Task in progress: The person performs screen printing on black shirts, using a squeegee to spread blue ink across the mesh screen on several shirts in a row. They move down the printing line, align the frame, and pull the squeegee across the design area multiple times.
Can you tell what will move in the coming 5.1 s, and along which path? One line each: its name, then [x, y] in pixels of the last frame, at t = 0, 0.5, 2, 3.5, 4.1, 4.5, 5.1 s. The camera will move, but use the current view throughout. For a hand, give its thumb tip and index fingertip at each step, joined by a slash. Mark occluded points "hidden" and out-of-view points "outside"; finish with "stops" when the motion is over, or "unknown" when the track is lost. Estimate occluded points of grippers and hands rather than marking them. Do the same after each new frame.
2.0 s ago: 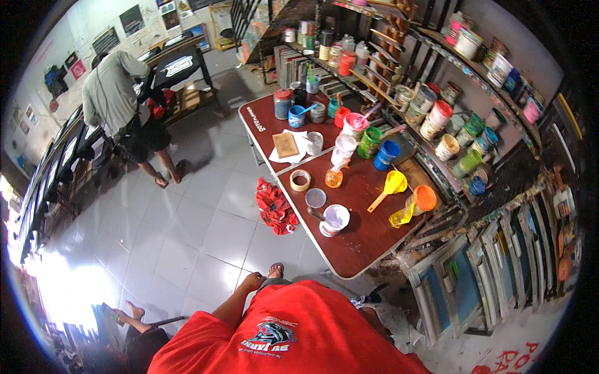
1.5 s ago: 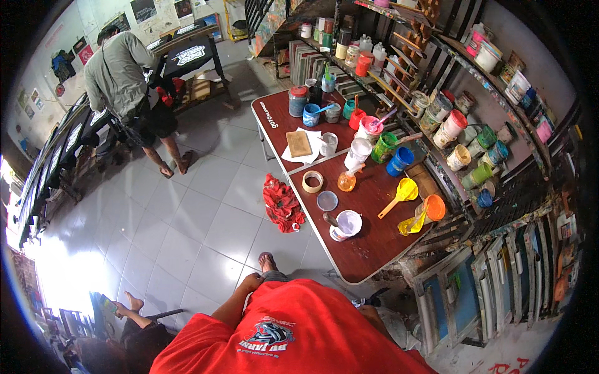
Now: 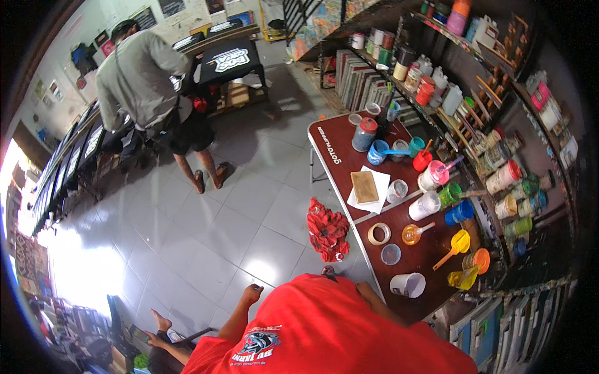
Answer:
left hand: [263, 287]/[259, 288] [263, 277]/[260, 278] [229, 196]/[226, 198] [288, 68]/[288, 72] [280, 40]/[279, 43] [278, 18]/[278, 20] [264, 15]/[263, 17]
right hand: [350, 286]/[349, 289] [345, 288]/[342, 290] [303, 209]/[307, 216] [318, 124]/[319, 128] [309, 53]/[310, 56] [308, 53]/[311, 57] [302, 46]/[304, 48]

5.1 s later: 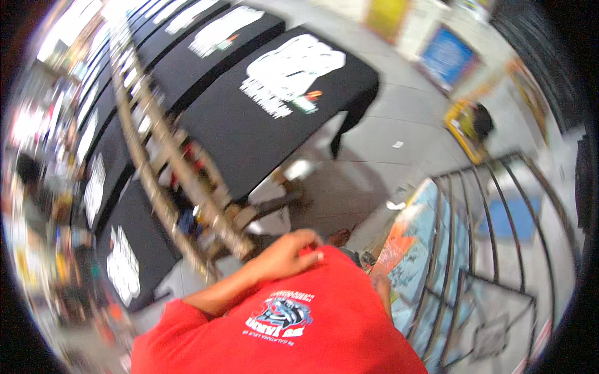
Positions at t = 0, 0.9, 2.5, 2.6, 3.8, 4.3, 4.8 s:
small yellow lighter: hidden [185, 213] outside outside outside outside outside
left hand: [316, 254]/[315, 245] [185, 215]/[179, 207] outside outside outside [224, 1]/[224, 4] outside
right hand: [371, 277]/[373, 278] [392, 176]/[394, 180] outside outside outside outside outside

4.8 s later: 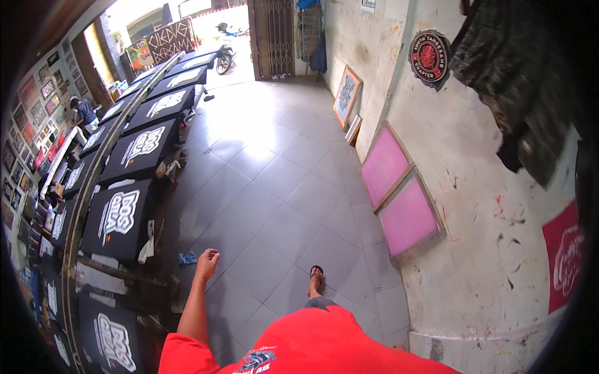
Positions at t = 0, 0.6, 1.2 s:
small yellow lighter: [332, 249] [324, 137] hidden
left hand: [220, 258]/[218, 257] [246, 246]/[242, 251] [244, 101]/[243, 104]
right hand: [388, 341]/[392, 342] [318, 138]/[323, 143] [327, 148]/[334, 152]

